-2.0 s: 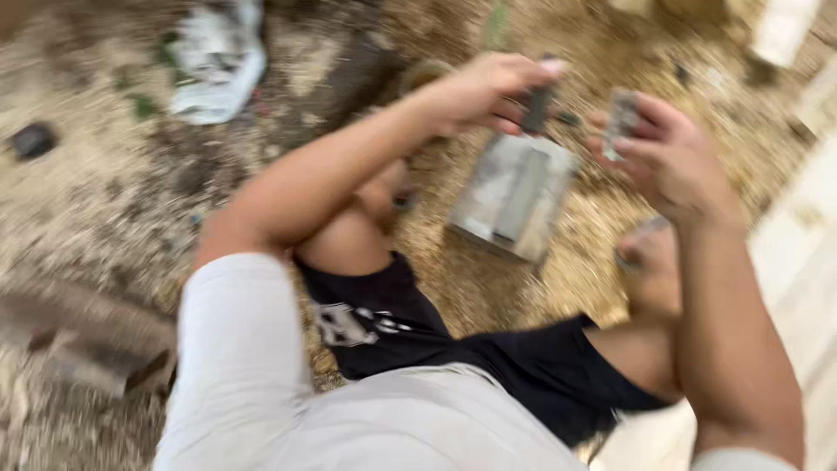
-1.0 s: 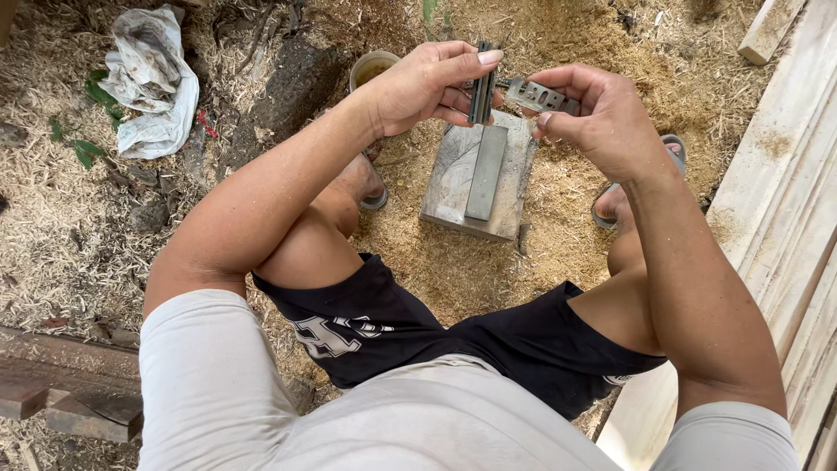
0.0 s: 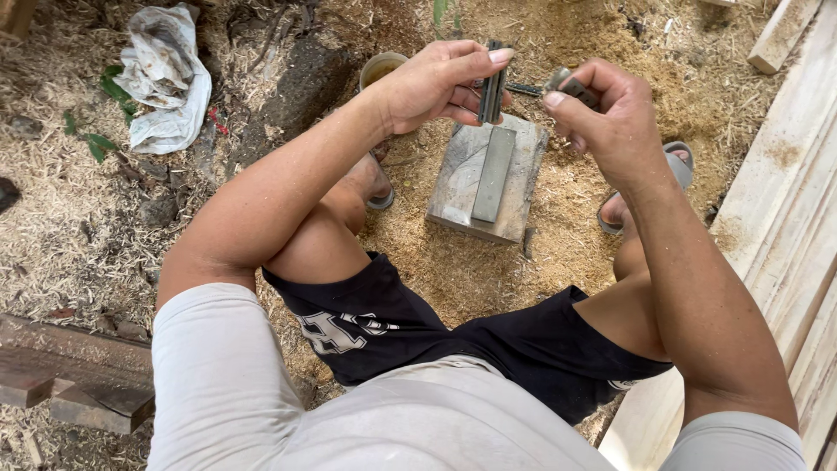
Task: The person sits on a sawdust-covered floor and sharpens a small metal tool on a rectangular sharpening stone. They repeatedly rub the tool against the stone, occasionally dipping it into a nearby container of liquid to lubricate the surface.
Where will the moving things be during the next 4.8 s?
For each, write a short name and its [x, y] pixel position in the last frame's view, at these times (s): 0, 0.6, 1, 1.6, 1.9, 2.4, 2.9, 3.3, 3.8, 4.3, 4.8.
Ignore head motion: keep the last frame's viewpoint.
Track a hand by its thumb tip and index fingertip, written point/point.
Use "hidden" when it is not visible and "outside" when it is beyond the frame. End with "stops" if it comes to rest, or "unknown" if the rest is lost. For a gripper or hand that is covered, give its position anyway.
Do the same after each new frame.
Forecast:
black rectangular blade holder: [493, 84] [483, 67] [483, 68] [482, 67] [487, 69] [508, 81] [522, 97] [522, 109] [519, 80] stops
small slotted metal blade: [570, 90] [569, 75] [563, 96] [599, 37] [601, 64] [554, 88] [539, 94] hidden hidden hidden hidden
left hand: [501, 55]/[497, 76] [491, 35]/[497, 51] [488, 36]/[493, 56] [488, 40]/[491, 59] [489, 38]/[491, 57] [511, 58]/[508, 64] [531, 95]/[524, 74] [522, 100]/[518, 84] [525, 48]/[535, 72] [530, 54]/[542, 80] [530, 47]/[544, 65]
right hand: [552, 100]/[560, 104] [567, 57]/[562, 75] [552, 80]/[566, 70] [605, 53]/[612, 17] [603, 73]/[591, 52] [560, 82]/[558, 66] [544, 85]/[551, 94] [528, 91]/[541, 97] [509, 142]/[543, 24] [510, 143]/[534, 38] [507, 144]/[538, 14]

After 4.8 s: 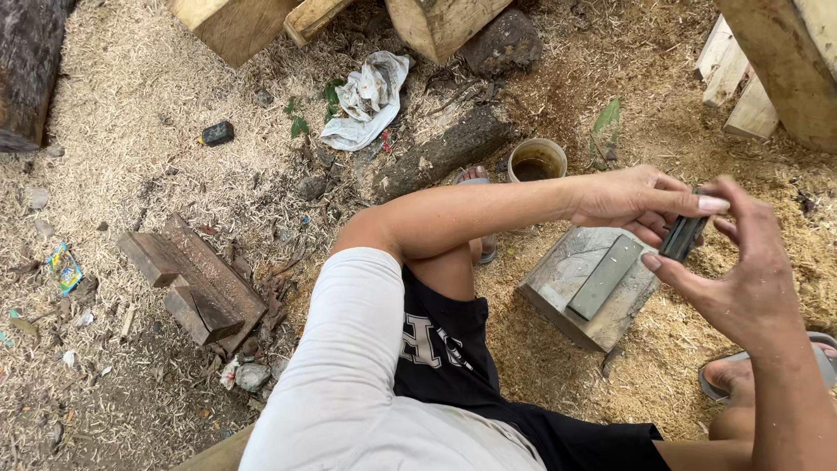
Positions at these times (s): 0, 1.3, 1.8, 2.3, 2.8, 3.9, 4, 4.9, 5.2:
black rectangular blade holder: [684, 226] [704, 216] [702, 214] [698, 219] [695, 222] [686, 228] [685, 223] stops
left hand: [703, 200]/[705, 217] [704, 218]/[704, 216] [703, 202]/[684, 230] [702, 206]/[693, 232] [703, 213]/[689, 235] [701, 225]/[691, 221] [701, 219]/[690, 218] [693, 206]/[681, 219] [693, 212]/[683, 220]
right hand: [649, 269]/[724, 178] [729, 226]/[745, 173] [664, 251]/[726, 177] [654, 252]/[714, 181] [652, 267]/[722, 185] [722, 222]/[702, 234] [718, 227]/[700, 238] [691, 240]/[709, 227] [708, 237]/[702, 239]

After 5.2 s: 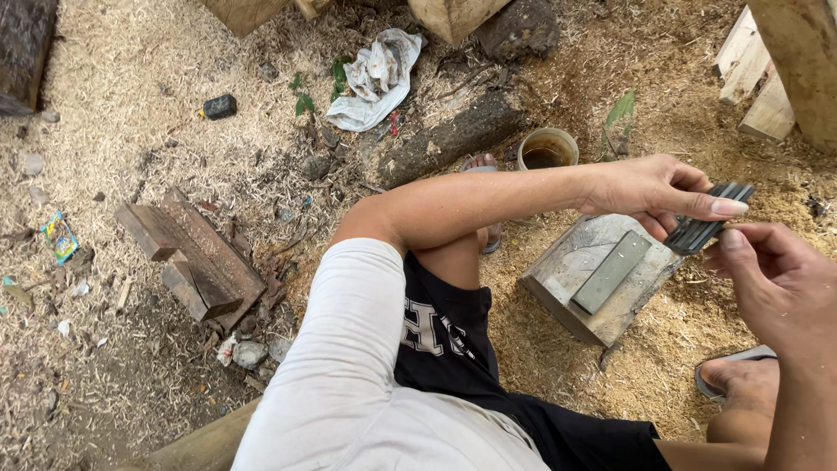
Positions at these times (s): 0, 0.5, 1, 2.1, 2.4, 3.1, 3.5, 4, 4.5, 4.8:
black rectangular blade holder: [708, 218] [705, 209] [697, 221] [707, 202] [698, 214] [665, 231] [689, 238] [763, 246] [750, 244] [742, 250]
left hand: [720, 210]/[704, 220] [718, 200]/[702, 215] [716, 209]/[693, 224] [759, 169]/[747, 215] [718, 158]/[734, 169] [722, 182]/[714, 224] [727, 184]/[702, 223] [717, 224]/[740, 219] [717, 227]/[737, 222] [729, 227]/[723, 230]
right hand: [729, 238]/[721, 240] [707, 239]/[734, 223] [706, 244]/[721, 241] [709, 227]/[715, 233] [693, 247]/[738, 237] [657, 241]/[677, 233] [671, 258]/[744, 215] [750, 252]/[797, 220] [737, 252]/[777, 219] [725, 257]/[767, 223]

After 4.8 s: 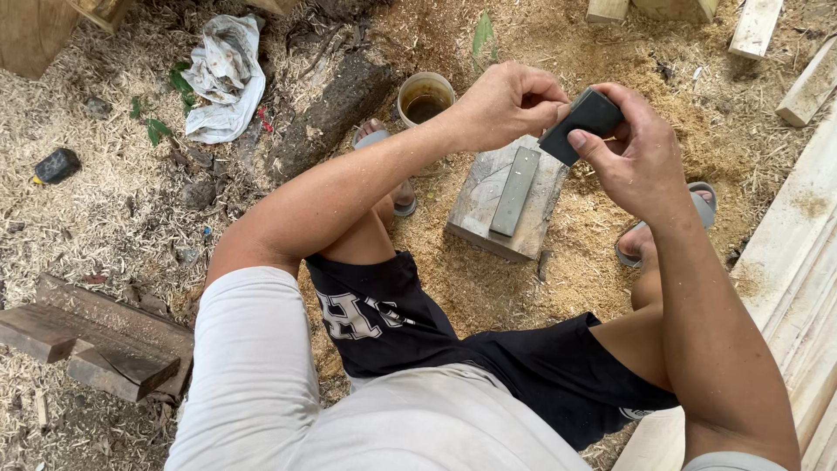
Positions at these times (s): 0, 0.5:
left hand: [564, 110]/[562, 114] [569, 79]/[547, 123]

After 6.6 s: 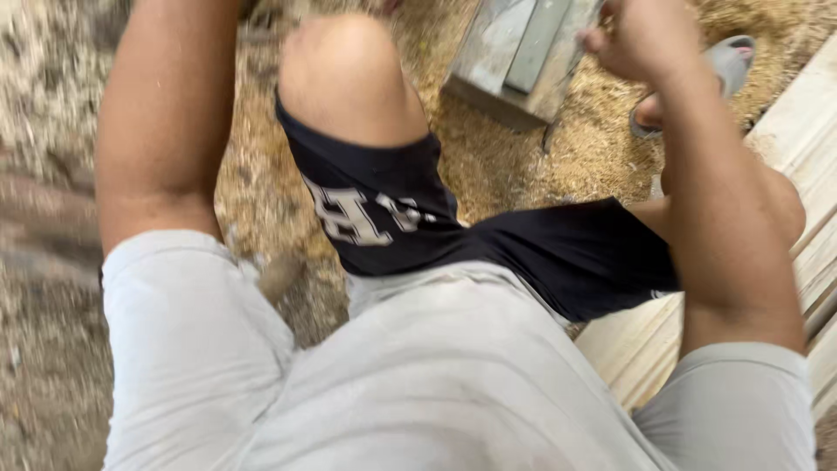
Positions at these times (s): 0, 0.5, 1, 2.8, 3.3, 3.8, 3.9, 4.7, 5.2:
black rectangular blade holder: hidden hidden hidden outside [538, 2] outside outside [549, 24] outside
gray rectangular sharpening stone: [538, 42] [538, 42] [538, 42] [538, 42] [538, 42] [538, 42] [538, 42] [541, 30] [543, 23]
round plastic container of brown liquid: hidden outside outside [656, 40] [633, 34] [629, 15] stops
right hand: [580, 35]/[603, 33] [495, 33]/outside outside [689, 44]/[684, 32] [634, 59]/[628, 56] outside/[616, 1] outside outside outside

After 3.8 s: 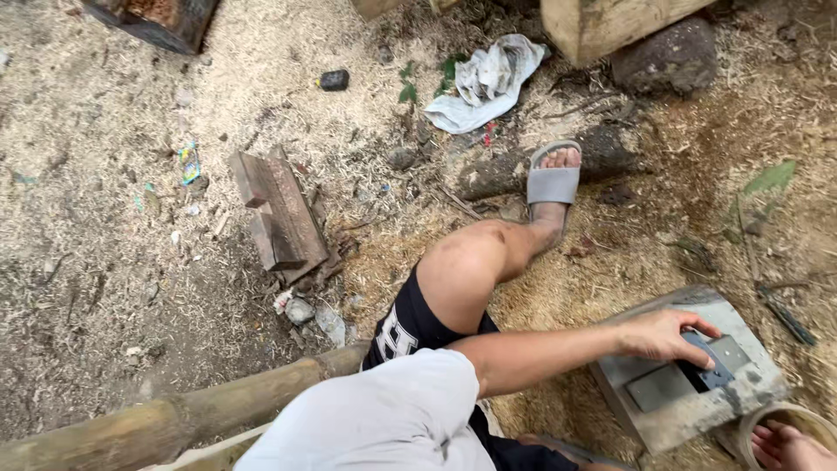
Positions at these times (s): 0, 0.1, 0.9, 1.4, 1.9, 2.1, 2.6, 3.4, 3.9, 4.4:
black rectangular blade holder: [702, 362] [692, 355] [680, 390] [667, 330] [626, 311] [610, 303] [601, 303] [603, 304] [611, 299] [621, 317]
gray rectangular sharpening stone: [683, 377] [683, 377] [686, 374] [688, 373] [695, 382] [699, 387] [685, 388] [678, 413] [670, 398] [654, 380]
left hand: [712, 368]/[719, 336] [702, 365]/[706, 327] [743, 366]/[736, 391] [704, 317]/[687, 316] [656, 295]/[651, 286] [633, 288]/[631, 291] [624, 285]/[621, 292] [625, 280]/[625, 288] [625, 273]/[622, 281] [640, 298]/[636, 305]
right hand: [787, 413]/[779, 413] [778, 396]/[771, 400] [722, 331]/[700, 363] [710, 338]/[742, 360] [708, 344]/[693, 329] [710, 401]/[708, 363] [697, 400]/[714, 378] outside/[724, 443] [653, 430]/[667, 427] [594, 373]/[654, 395]

